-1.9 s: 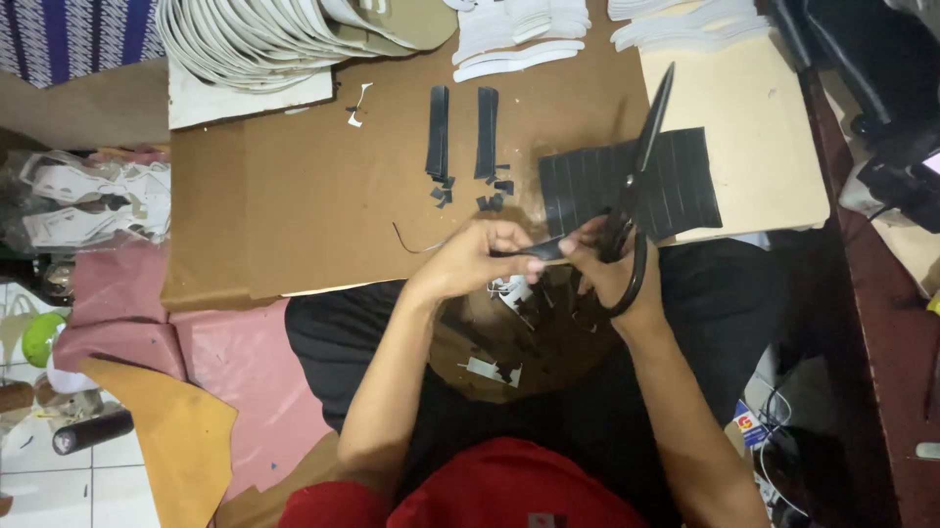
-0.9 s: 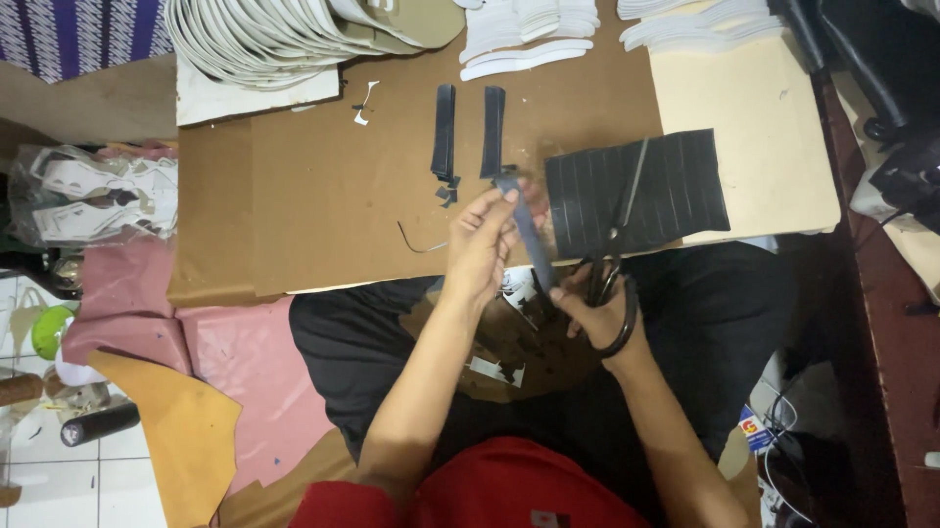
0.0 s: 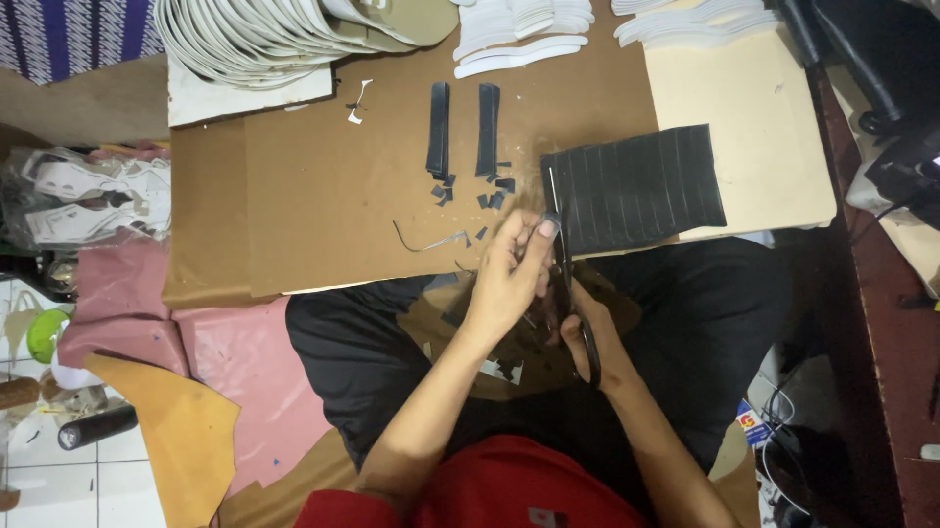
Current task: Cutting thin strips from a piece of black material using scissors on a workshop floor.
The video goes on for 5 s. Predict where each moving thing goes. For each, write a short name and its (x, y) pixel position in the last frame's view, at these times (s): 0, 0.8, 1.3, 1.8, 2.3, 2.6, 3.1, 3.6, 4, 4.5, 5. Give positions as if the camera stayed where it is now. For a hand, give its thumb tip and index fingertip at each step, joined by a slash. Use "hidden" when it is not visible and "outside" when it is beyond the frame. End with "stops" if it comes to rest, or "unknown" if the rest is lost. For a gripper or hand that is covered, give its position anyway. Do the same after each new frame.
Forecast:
large black scissors: (567, 282) (572, 292) (573, 299) (572, 302) (597, 281) (593, 279) (592, 279) (607, 276) (626, 289) (583, 311) (572, 294)
thin black strip: (543, 249) (519, 241) (520, 246) (513, 245) (479, 216) (476, 127) (490, 134) (488, 115) (488, 131) stops
left hand: (543, 228)/(554, 231) (548, 235)/(551, 238) (549, 252)/(550, 255) (540, 262)/(534, 260) (480, 199)/(494, 182) (471, 122)/(465, 123) (488, 126)/(474, 125) (505, 139)/(472, 111) (569, 232)/(541, 217) (554, 203)/(552, 192) (555, 233)/(550, 200)
right hand: (569, 323)/(536, 294) (583, 335)/(564, 335) (589, 334)/(558, 338) (607, 338)/(568, 354) (606, 298)/(596, 333) (607, 286)/(583, 325) (606, 288)/(585, 325) (620, 284)/(593, 322) (638, 301)/(604, 330) (584, 333)/(579, 355) (572, 312)/(558, 342)

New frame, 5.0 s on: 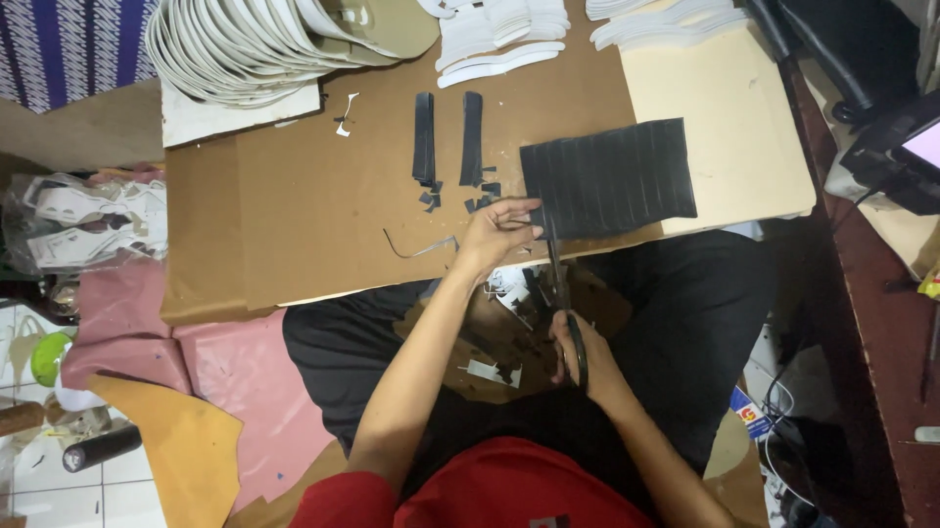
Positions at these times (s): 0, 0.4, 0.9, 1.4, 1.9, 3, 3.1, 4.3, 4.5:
large black scissors: (561, 293) (558, 288) (557, 287) (555, 283) (555, 281) (555, 271) (555, 270) (551, 243) (552, 247)
black sheet with marked lines: (608, 179) (608, 183) (608, 183) (606, 193) stops
left hand: (542, 234)/(535, 203) (541, 239)/(533, 209) (540, 240)/(532, 210) (537, 238)/(525, 205) (539, 240)/(527, 207) (540, 211)/(524, 175) (536, 208)/(526, 174) (536, 212)/(525, 178) (532, 184)/(520, 187)
right hand: (561, 310)/(551, 341) (557, 301)/(551, 338) (557, 299)/(556, 343) (553, 297)/(550, 337) (552, 290)/(554, 336) (547, 272)/(552, 322) (547, 270)/(548, 320) (545, 243)/(549, 291) (542, 249)/(548, 297)

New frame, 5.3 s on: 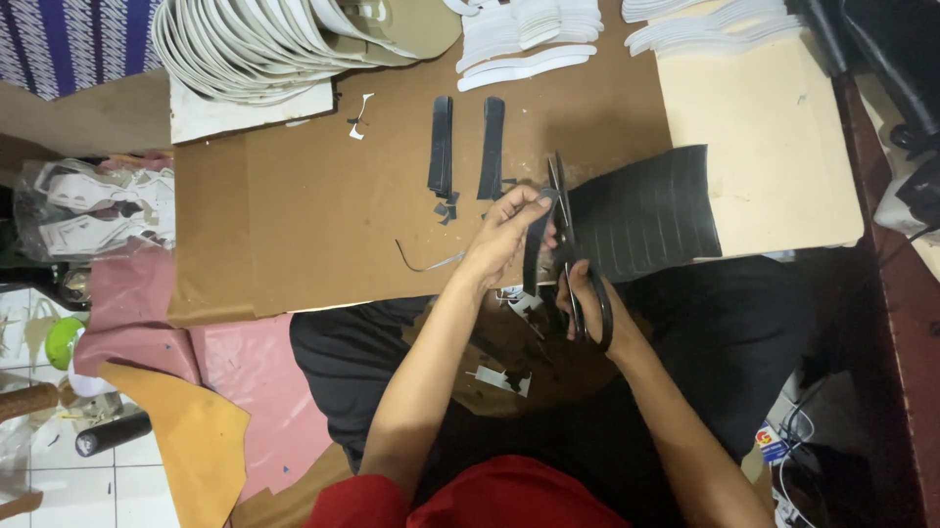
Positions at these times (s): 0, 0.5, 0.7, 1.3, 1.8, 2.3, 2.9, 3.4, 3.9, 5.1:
large black scissors: (570, 252) (569, 258) (570, 261) (573, 282) (565, 291) (561, 288) (566, 294) (574, 289) (568, 281) (554, 315)
thin black strip: (533, 242) (531, 205) (528, 201) (529, 209) (507, 212) (517, 210) (521, 196) (534, 205) (525, 264) (503, 266)
left hand: (549, 199)/(545, 209) (537, 197)/(535, 205) (537, 198)/(537, 203) (525, 228)/(531, 223) (552, 230)/(536, 218) (546, 232)/(525, 208) (544, 232)/(528, 197) (547, 256)/(529, 188) (517, 220)/(521, 204) (514, 253)/(514, 254)
right hand: (583, 256)/(563, 297) (588, 265)/(569, 308) (586, 272)/(570, 313) (597, 296)/(564, 336) (570, 315)/(545, 323) (569, 314)/(554, 340) (575, 319)/(562, 350) (564, 316)/(568, 333) (531, 329)/(552, 316) (552, 354)/(565, 368)

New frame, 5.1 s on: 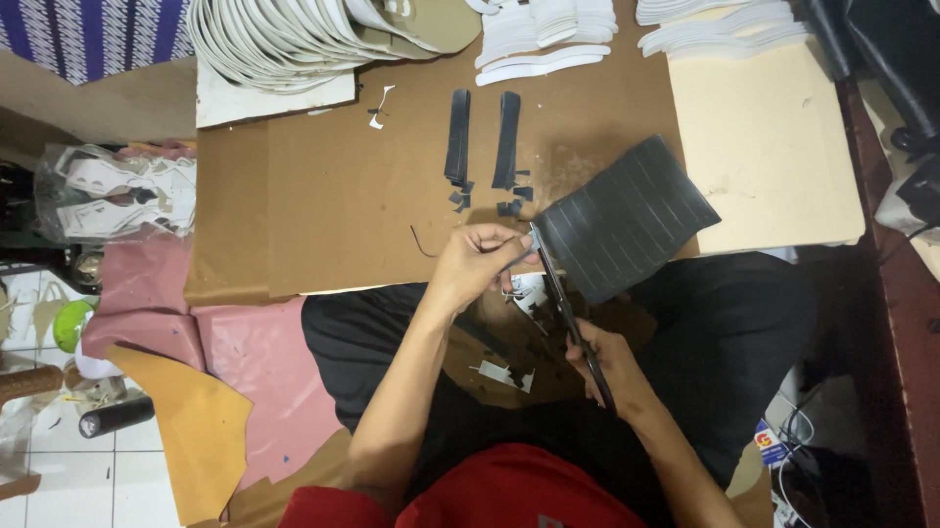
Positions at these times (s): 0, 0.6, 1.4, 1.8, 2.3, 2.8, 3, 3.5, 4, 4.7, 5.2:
large black scissors: (564, 308) (603, 236) (566, 173) (639, 182) (662, 192) (691, 215) (702, 228) (709, 235) (732, 254) (602, 307) (592, 282)
black sheet with marked lines: (626, 217) (626, 217) (626, 217) (623, 184) (619, 198) (624, 211) (628, 213) (644, 212) (667, 173) (650, 155) (647, 168)
thin black strip: (517, 257) (507, 260) (473, 232) (459, 126) (456, 116) (460, 116) (459, 115) (461, 123) stops
left hand: (529, 244)/(527, 246) (482, 241)/(477, 250) (486, 204)/(483, 205) (454, 108)/(446, 113) (473, 129)/(449, 124) (462, 137)/(451, 126) (480, 127)/(437, 94) (599, 215)/(584, 202) (601, 181)/(598, 182) (575, 209)/(577, 174) (577, 226)/(574, 192)
right hand: (562, 345)/(573, 361) (531, 278)/(559, 266) (529, 204)/(557, 187) (573, 214)/(602, 221) (601, 223)/(631, 228) (636, 247)/(663, 254) (655, 254)/(673, 263) (655, 258)/(684, 269) (647, 248)/(672, 263) (598, 321)/(582, 336) (590, 294)/(578, 326)

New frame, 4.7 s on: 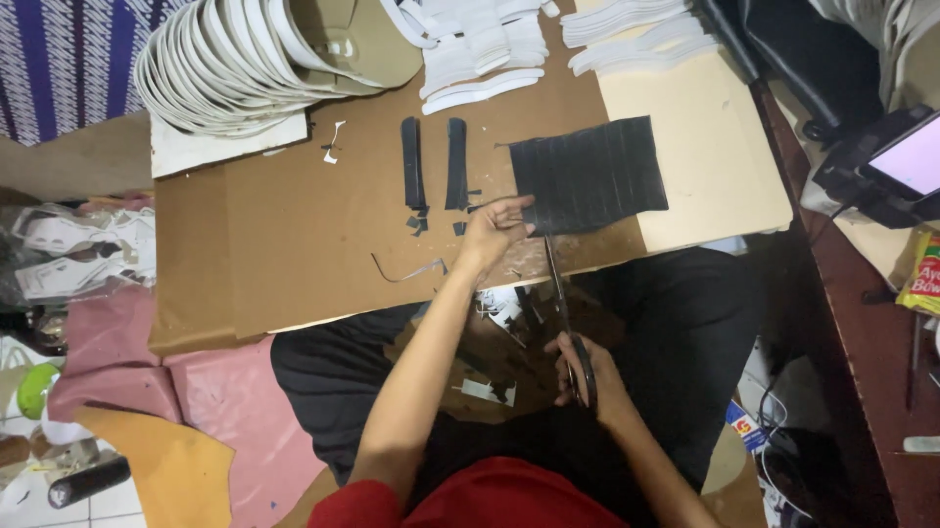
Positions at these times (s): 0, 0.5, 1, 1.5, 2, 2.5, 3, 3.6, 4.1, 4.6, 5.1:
large black scissors: (566, 320) (553, 298) (550, 300) (550, 300) (548, 284) (548, 282) (550, 277) (552, 278) (549, 262) (545, 250) (546, 252)
black sheet with marked lines: (587, 176) (586, 188) (584, 191) (585, 189) (589, 198) (589, 199) (590, 209) (593, 210) (592, 207) (590, 200) (595, 198)
left hand: (530, 231)/(528, 199) (533, 247)/(527, 215) (530, 249)/(524, 219) (530, 250)/(524, 219) (532, 245)/(522, 214) (536, 244)/(524, 212) (531, 235)/(519, 203) (528, 213)/(517, 183) (529, 215)/(516, 183) (531, 214)/(517, 183) (520, 209)/(508, 180)
right hand: (562, 334)/(552, 350) (552, 309)/(546, 341) (549, 308)/(545, 346) (543, 305)/(548, 350) (545, 294)/(545, 339) (544, 291)/(550, 341) (546, 276)/(545, 320) (540, 275)/(544, 320) (540, 256)/(544, 306) (539, 247)/(541, 295) (534, 249)/(538, 299)

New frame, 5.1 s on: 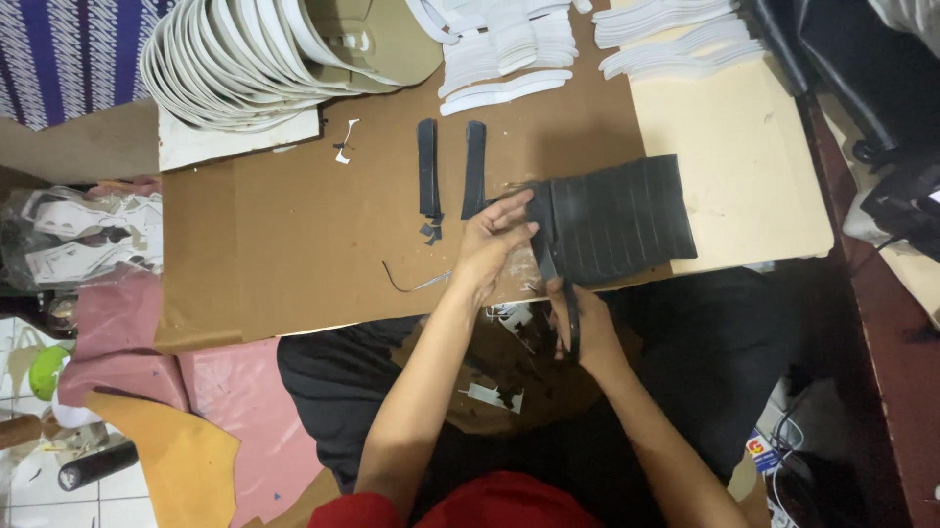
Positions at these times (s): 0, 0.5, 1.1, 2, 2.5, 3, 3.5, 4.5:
large black scissors: (562, 276) (614, 236) (610, 279) (543, 381) (544, 377) (545, 380) (548, 406) (547, 417)
thin black strip: (540, 235) (524, 290) (487, 276) (469, 304) (472, 303) (474, 298) (480, 275) (493, 287)
left hand: (537, 229)/(526, 195) (523, 285)/(520, 262) (530, 289)/(522, 263) (514, 319)/(499, 283) (516, 319)/(503, 284) (507, 311)/(501, 280) (500, 343)/(501, 297) (514, 348)/(514, 296)
right hand: (550, 274)/(551, 324) (547, 281)/(571, 271) (584, 305)/(580, 305) (538, 440)/(531, 408) (544, 435)/(534, 418) (534, 419)/(531, 416) (544, 450)/(536, 436) (542, 465)/(547, 461)

